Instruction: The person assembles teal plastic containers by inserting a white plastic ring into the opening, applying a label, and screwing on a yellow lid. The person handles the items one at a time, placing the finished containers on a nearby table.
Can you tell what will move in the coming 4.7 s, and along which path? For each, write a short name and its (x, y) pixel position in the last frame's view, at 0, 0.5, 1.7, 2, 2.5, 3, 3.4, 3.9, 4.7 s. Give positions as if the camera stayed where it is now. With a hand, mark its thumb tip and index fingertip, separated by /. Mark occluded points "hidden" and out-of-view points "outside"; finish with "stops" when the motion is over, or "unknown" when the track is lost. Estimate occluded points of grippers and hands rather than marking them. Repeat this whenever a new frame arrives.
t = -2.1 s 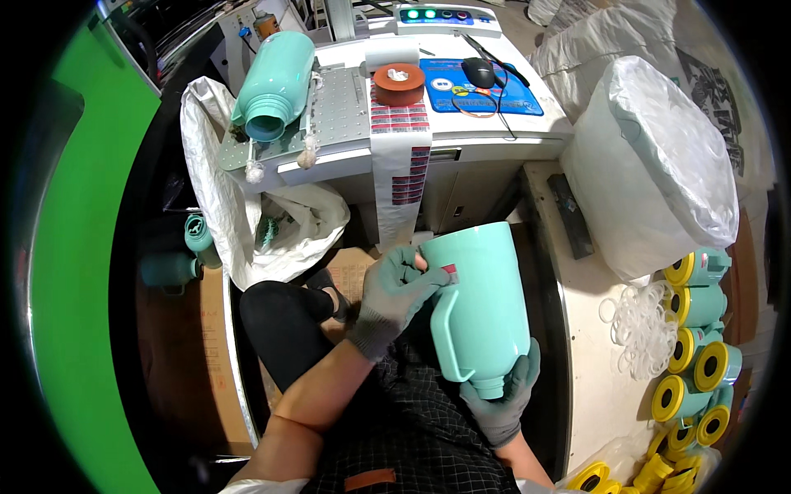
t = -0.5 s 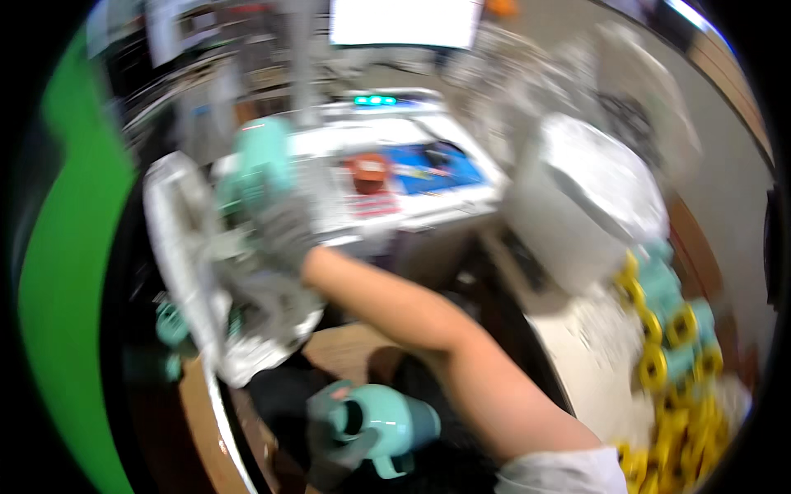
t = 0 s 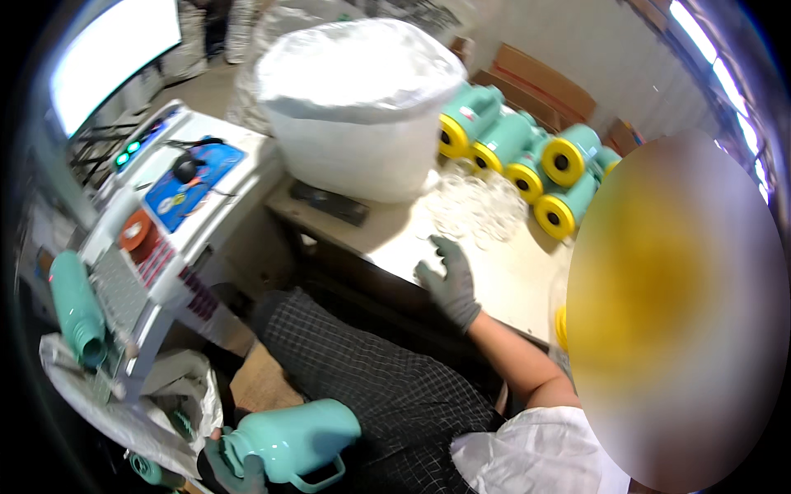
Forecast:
teal plastic container with handle: (294, 442) (305, 436) (287, 427) (294, 427) (296, 398) (553, 108) (518, 104) hidden hidden
teal plastic container with handle: (151, 469) (151, 469) (151, 469) (151, 469) (151, 469) (151, 469) (151, 469) (151, 469) outside
yellow round lid: hidden (559, 295) (285, 373) (299, 378) (343, 305) (527, 142) (521, 96) hidden hidden
left hand: (254, 455)/(219, 433) (249, 439)/(217, 418) (267, 462)/(270, 445) (267, 468)/(268, 453) (246, 467)/(224, 452) (348, 411)/(311, 381) (357, 418)/(322, 394) (177, 469)/(162, 476) outside
right hand: (418, 270)/(431, 242) (533, 303)/(534, 295) (336, 388)/(301, 351) (350, 396)/(317, 356) (384, 312)/(348, 297) (542, 156)/(530, 143) (384, 223)/(366, 216) (311, 340)/(304, 335) (263, 395)/(243, 387)

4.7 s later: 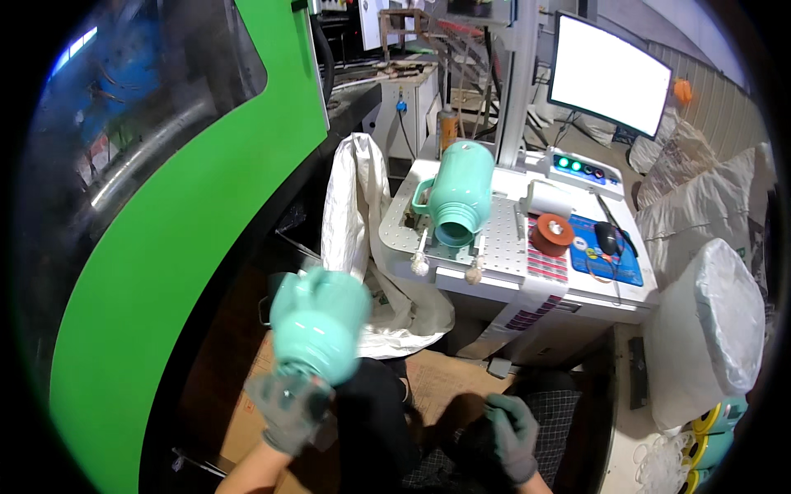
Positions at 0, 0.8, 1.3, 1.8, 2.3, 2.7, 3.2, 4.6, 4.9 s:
teal plastic container with handle: (319, 324) (484, 467) (478, 475) (551, 466) (531, 452) (509, 467) (532, 465) (547, 453) (585, 433)
left hand: (317, 393)/(319, 382) outside/(561, 461) outside/(523, 470) (497, 483)/(523, 440) (514, 472)/(533, 427) (476, 467)/(492, 454) (496, 479)/(505, 460) (535, 385)/(526, 349) (512, 325)/(503, 311)
right hand: (497, 418)/(496, 397) outside (554, 430)/(572, 401) (584, 445)/(584, 445) (605, 441)/(608, 436) (520, 470)/(540, 450) outside/(501, 472) outside/(573, 478) outside/(599, 469)

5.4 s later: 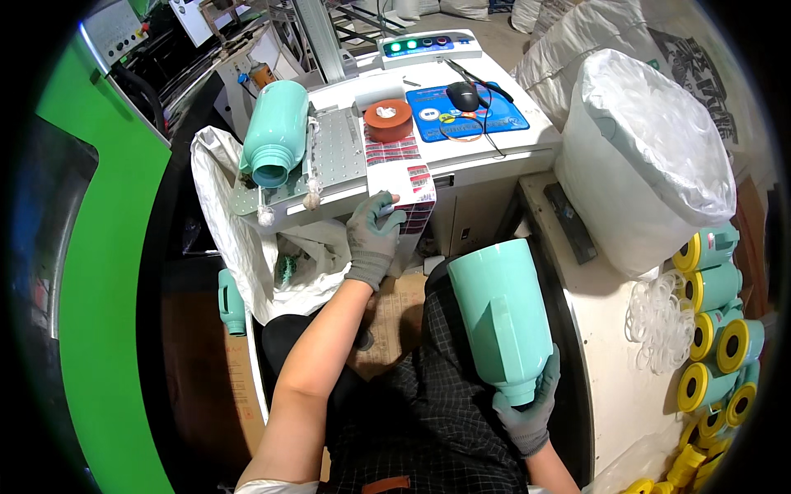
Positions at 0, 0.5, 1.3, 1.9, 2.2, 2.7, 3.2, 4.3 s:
teal plastic container with handle: (276, 131) (276, 131) (276, 131) (256, 270) (337, 387) (347, 384) (381, 381) (383, 396)
teal plastic container with handle: (502, 319) (499, 326) (512, 317) (388, 152) (268, 134) (277, 123) (275, 133) (275, 133)
small red barcode label: (388, 207) (430, 281) (507, 275) (341, 125) hidden hidden hidden hidden
left hand: (402, 217)/(393, 197) (415, 283)/(415, 281) (347, 261)/(316, 235) (292, 331)/(238, 303) (362, 382)/(332, 345) (365, 387)/(342, 345) (339, 362)/(329, 323) (364, 386)/(359, 347)
right hand: (494, 397)/(552, 350) (487, 403)/(543, 364) (517, 394)/(567, 344) (424, 239)/(437, 168) (294, 187)/(265, 157) (285, 187)/(261, 153) (571, 340)/(603, 323) (633, 425)/(653, 420)

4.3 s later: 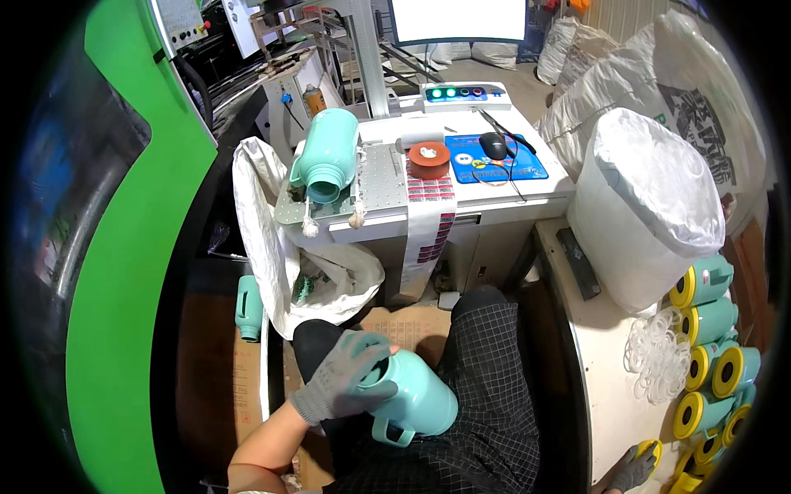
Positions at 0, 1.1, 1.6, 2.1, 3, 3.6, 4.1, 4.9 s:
teal plastic container with handle: (410, 393) (422, 362) (560, 353) (765, 297) hidden hidden hidden hidden
teal plastic container with handle: (250, 308) (250, 308) (250, 308) (250, 308) (258, 305) (216, 316) (437, 377) (417, 378)
yellow round lid: (646, 454) (500, 335) (700, 313) hidden hidden hidden hidden hidden
left hand: (389, 388)/(391, 349) (336, 360)/(346, 359) (426, 405)/(400, 338) (470, 413)/(470, 382) (267, 311)/(252, 307) (217, 348)/(204, 343) (439, 412)/(427, 361) (462, 398)/(460, 341)
right hand: (633, 452)/(653, 446) (502, 377)/(510, 338) (597, 371)/(583, 348) (712, 320)/(706, 302) (499, 355)/(501, 348) (419, 344)/(425, 322) (471, 404)/(464, 405) (503, 406)/(507, 390)

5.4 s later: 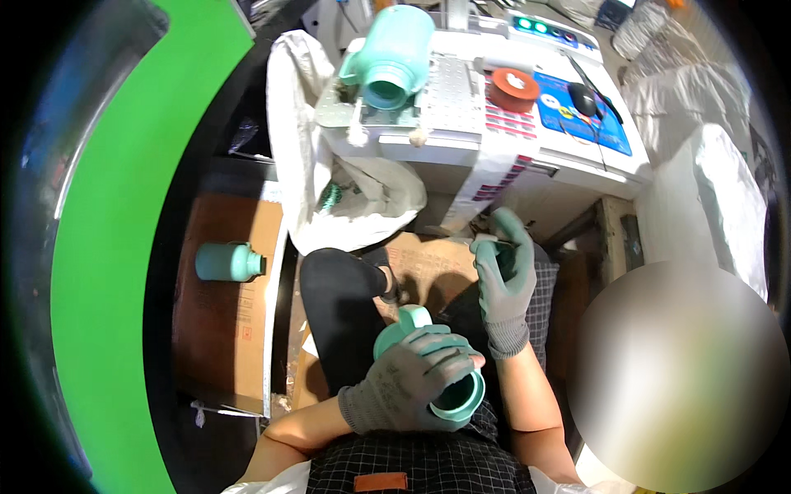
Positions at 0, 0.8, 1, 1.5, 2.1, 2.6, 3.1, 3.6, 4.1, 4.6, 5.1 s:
teal plastic container with handle: (429, 364) (572, 382) (554, 378) (522, 371) (513, 359) (504, 365) (529, 375) (590, 306) (584, 316) (574, 320) (572, 323)
white plastic ring: hidden (650, 365) (630, 350) (480, 336) (480, 338) (480, 340) hidden hidden hidden hidden hidden
small red barcode label: hidden hidden hidden hidden hidden hidden hidden hidden hidden (494, 247) (538, 287)
white backing strip of red labels: (494, 167) (494, 167) (494, 167) (494, 167) (494, 167) (494, 167) (494, 167) (474, 160) (511, 170) stops
left hand: (464, 415)/(484, 356) (493, 389)/(523, 347) (479, 375)/(510, 318) (458, 381)/(455, 358) (462, 362)/(466, 345) (459, 332)/(457, 327) (494, 401)/(500, 358) (466, 196)/(445, 175) (493, 200)/(488, 174) (486, 252)/(485, 243) (530, 282)/(532, 285)
right hand: (478, 252)/(496, 219) (650, 358)/(655, 358) (629, 342)/(633, 344) (460, 378)/(476, 351) (446, 387)/(460, 356) (447, 379)/(462, 364) (516, 413)/(560, 376) (554, 383)/(609, 357) (532, 392)/(593, 364) (517, 392)/(585, 371) (512, 393)/(573, 380)

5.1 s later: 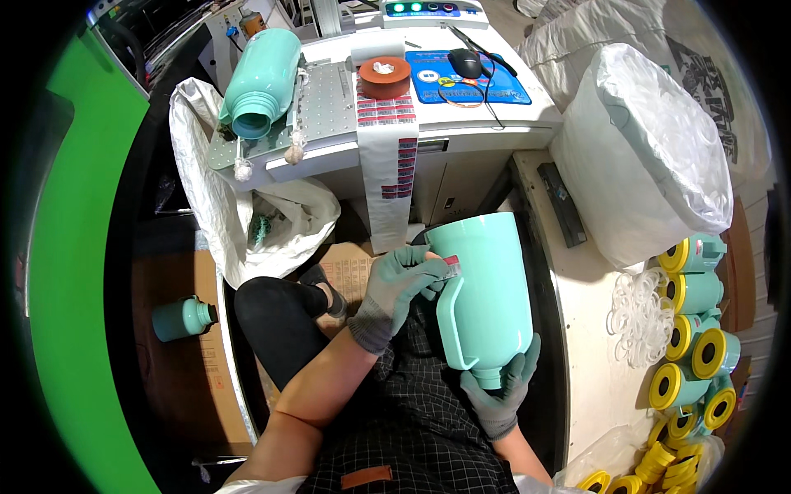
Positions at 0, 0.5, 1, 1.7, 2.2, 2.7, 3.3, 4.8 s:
teal plastic container with handle: (261, 82) (261, 82) (261, 82) (261, 82) (261, 82) (261, 82) (261, 82) (303, 372)
teal plastic container with handle: (482, 296) (489, 297) (445, 291) (504, 277) (483, 274) (481, 280) (455, 300) (260, 79)
small red barcode label: (450, 266) (428, 262) hidden hidden hidden hidden (409, 263) hidden
left hand: (438, 262)/(444, 265) (397, 259)/(402, 244) (373, 225)/(369, 211) (427, 216)/(430, 209) (393, 215)/(402, 213) (411, 222)/(406, 206) (396, 250)/(390, 224) (357, 379)/(317, 325)
right hand: (464, 376)/(519, 351) (456, 383)/(503, 350) (429, 365)/(473, 332) (444, 365)/(505, 351) (439, 364)/(489, 344) (441, 369)/(500, 352) (463, 375)/(512, 329) (267, 127)/(243, 103)

